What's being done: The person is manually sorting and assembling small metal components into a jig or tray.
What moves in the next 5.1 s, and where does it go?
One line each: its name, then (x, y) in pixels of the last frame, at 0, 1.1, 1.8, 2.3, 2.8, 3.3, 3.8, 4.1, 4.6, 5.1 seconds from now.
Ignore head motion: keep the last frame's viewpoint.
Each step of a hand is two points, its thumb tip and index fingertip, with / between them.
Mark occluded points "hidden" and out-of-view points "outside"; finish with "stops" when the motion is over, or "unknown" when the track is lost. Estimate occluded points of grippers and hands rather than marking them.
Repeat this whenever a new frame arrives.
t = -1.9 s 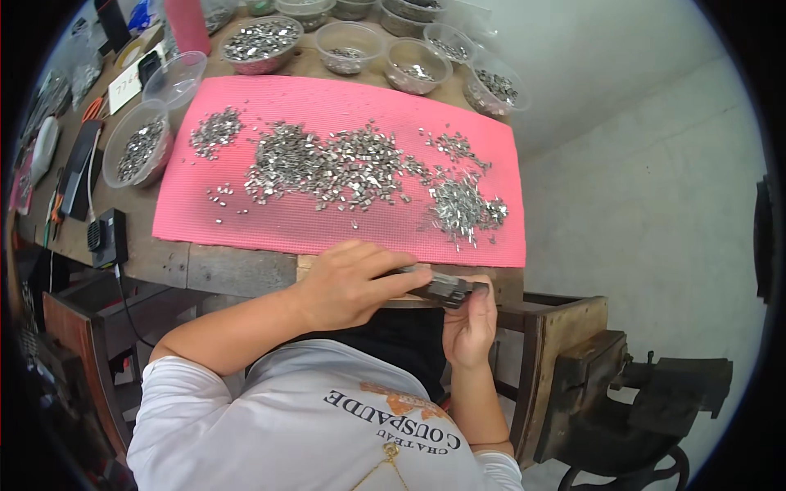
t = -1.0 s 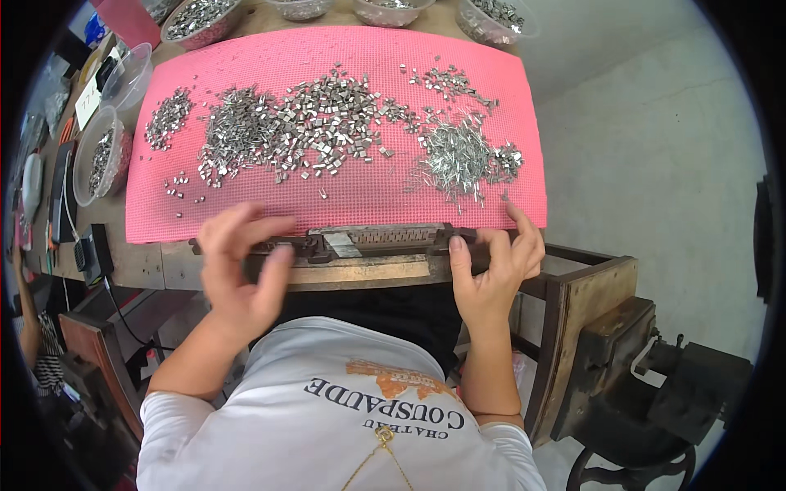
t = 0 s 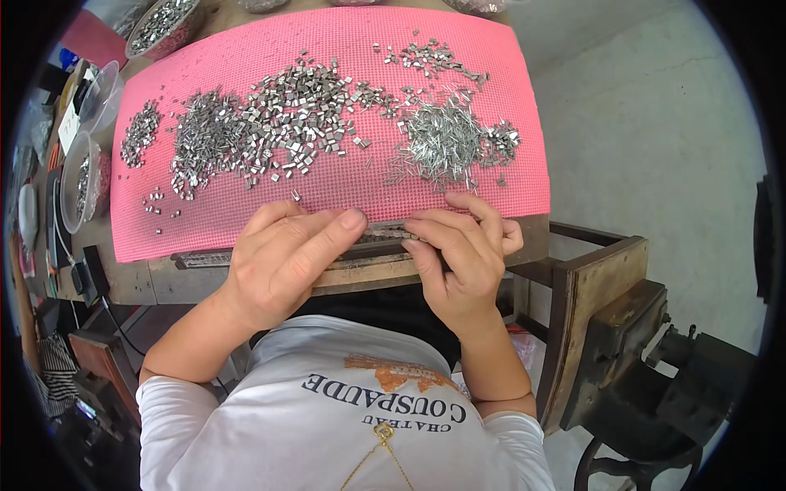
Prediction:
small silver metal link: hidden hidden hidden (503, 78) (521, 164) (486, 238) (454, 252) (447, 253) hidden hidden
left hand: (338, 249)/(358, 213) (302, 243)/(283, 171) (361, 77)/(364, 57) (392, 42)/(395, 36) (378, 133)/(388, 128) (353, 204)/(358, 190) (366, 211)/(367, 203) (401, 258)/(418, 243) (415, 260)/(434, 248) (405, 212)/(419, 177)
right hand: (404, 241)/(409, 225) outside (511, 91)/(510, 82) (509, 93)/(515, 88) (530, 165)/(533, 159) (490, 239)/(496, 232) (461, 252)/(465, 246) (449, 253)/(453, 247) (445, 253)/(450, 239) (484, 189)/(483, 179)

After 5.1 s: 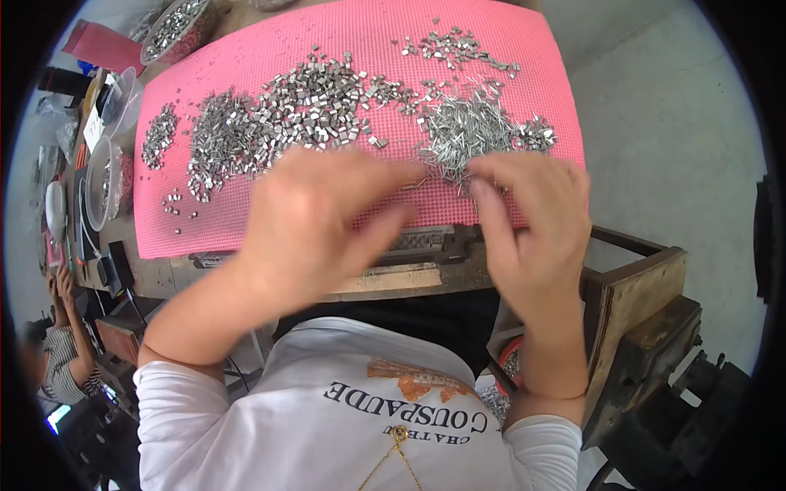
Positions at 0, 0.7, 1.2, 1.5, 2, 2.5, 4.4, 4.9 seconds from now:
small silver metal link: hidden (408, 33) (424, 149) (432, 255) hidden hidden hidden hidden
left hand: (392, 207)/(405, 168) (387, 42)/(374, 41) (355, 183)/(364, 169) (350, 226)/(359, 219) (388, 266)/(398, 256) (392, 266)/(409, 258) (151, 233)/(145, 227) (161, 224)/(153, 224)
right hand: (482, 182)/(478, 169) (418, 27)/(411, 29) (446, 102)/(442, 95) (441, 265)/(444, 258) (434, 265)/(435, 257) (437, 268)/(440, 258) (166, 224)/(160, 220) (159, 210)/(156, 209)

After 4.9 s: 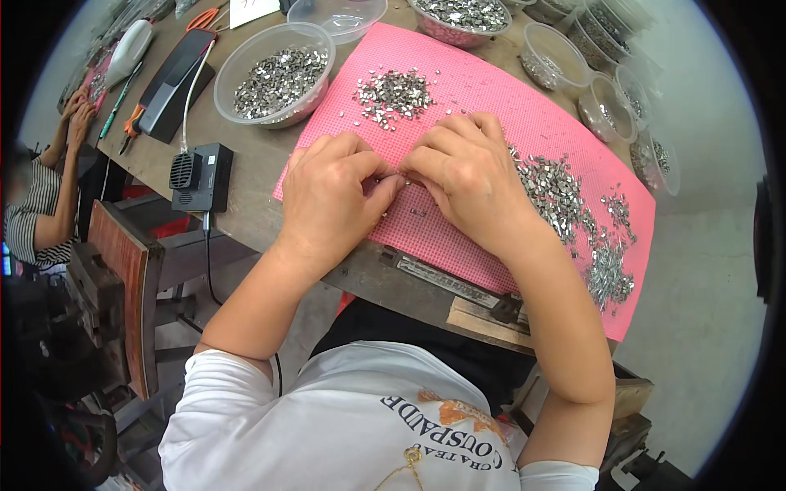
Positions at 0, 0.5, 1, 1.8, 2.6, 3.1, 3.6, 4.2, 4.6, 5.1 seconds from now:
left hand: (390, 183)/(380, 175) (377, 170)/(376, 161) (378, 165)/(386, 153) (405, 169)/(400, 164) (473, 251)/(486, 247) (481, 266)/(493, 258) (528, 321)/(543, 317) (537, 322)/(551, 317) (536, 318)/(553, 315) (545, 322)/(564, 313)
right hand: (420, 173)/(417, 170) (425, 171)/(420, 171) (419, 171)/(407, 166) (572, 254)/(580, 247) (548, 328)/(560, 323) (546, 324)/(557, 318) (550, 326)/(561, 318) (554, 323)/(563, 320) (555, 327)/(566, 321) (566, 327)/(572, 322)

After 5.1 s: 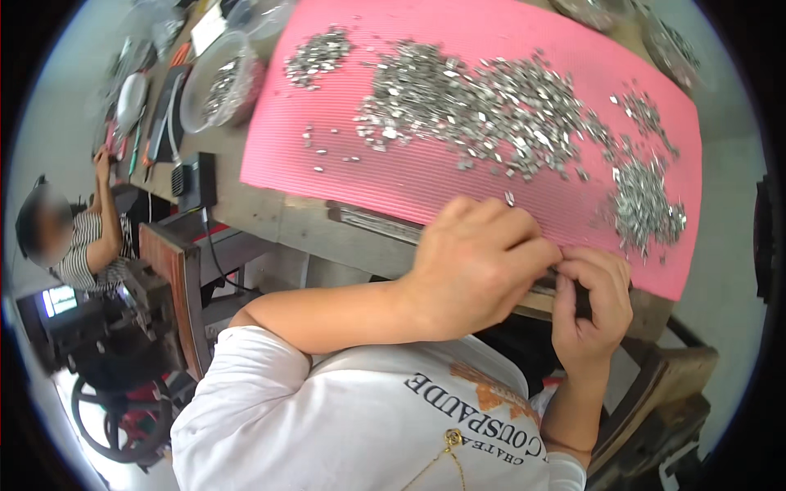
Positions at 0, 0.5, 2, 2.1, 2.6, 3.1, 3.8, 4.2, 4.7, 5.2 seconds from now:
left hand: (525, 268)/(547, 253) (396, 195)/(399, 165) (299, 144)/(304, 124) (290, 148)/(296, 129) (282, 152)/(282, 137) (295, 147)/(309, 131) (311, 140)/(302, 136) (417, 198)/(422, 190) (523, 277)/(542, 269) (526, 273)/(549, 267)
right hand: (564, 276)/(565, 267) (547, 265)/(544, 250) (360, 127)/(347, 121) (352, 125)/(343, 124) (352, 141)/(340, 136) (513, 171)/(502, 163) (582, 276)/(587, 268) (567, 286)/(576, 284) (560, 284)/(569, 274) (577, 281)/(586, 270)

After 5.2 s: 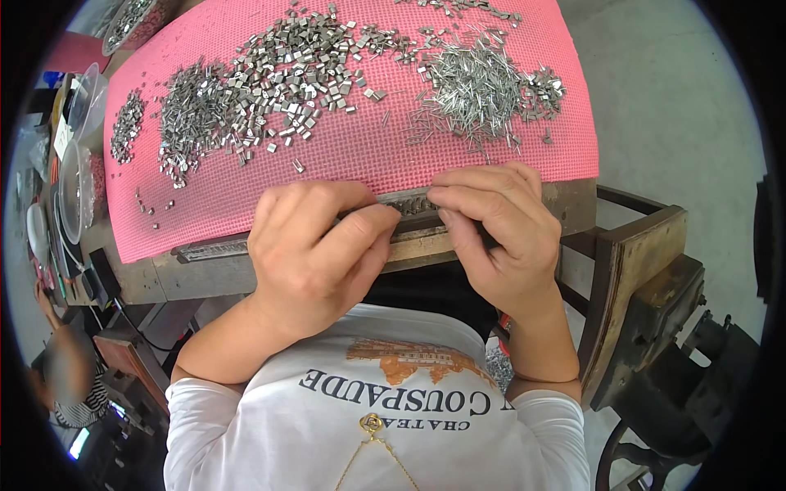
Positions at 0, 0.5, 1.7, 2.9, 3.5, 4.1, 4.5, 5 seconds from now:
hinged metal jig: (411, 209) (411, 209) (322, 232) (308, 236) stops
left hand: (374, 229)/(386, 214) (328, 246)/(345, 230) (273, 261)/(276, 238) (262, 167)/(256, 161) (265, 140)/(262, 140) (259, 175)/(253, 160) (268, 156)/(263, 148) (250, 207)/(252, 182)
right hand: (444, 211)/(437, 198) (451, 210)/(445, 199) (474, 228)/(489, 190) (392, 189)/(373, 173) (411, 173)/(388, 146) (390, 135)/(385, 123) (385, 127)/(381, 116) (386, 115)/(386, 107)

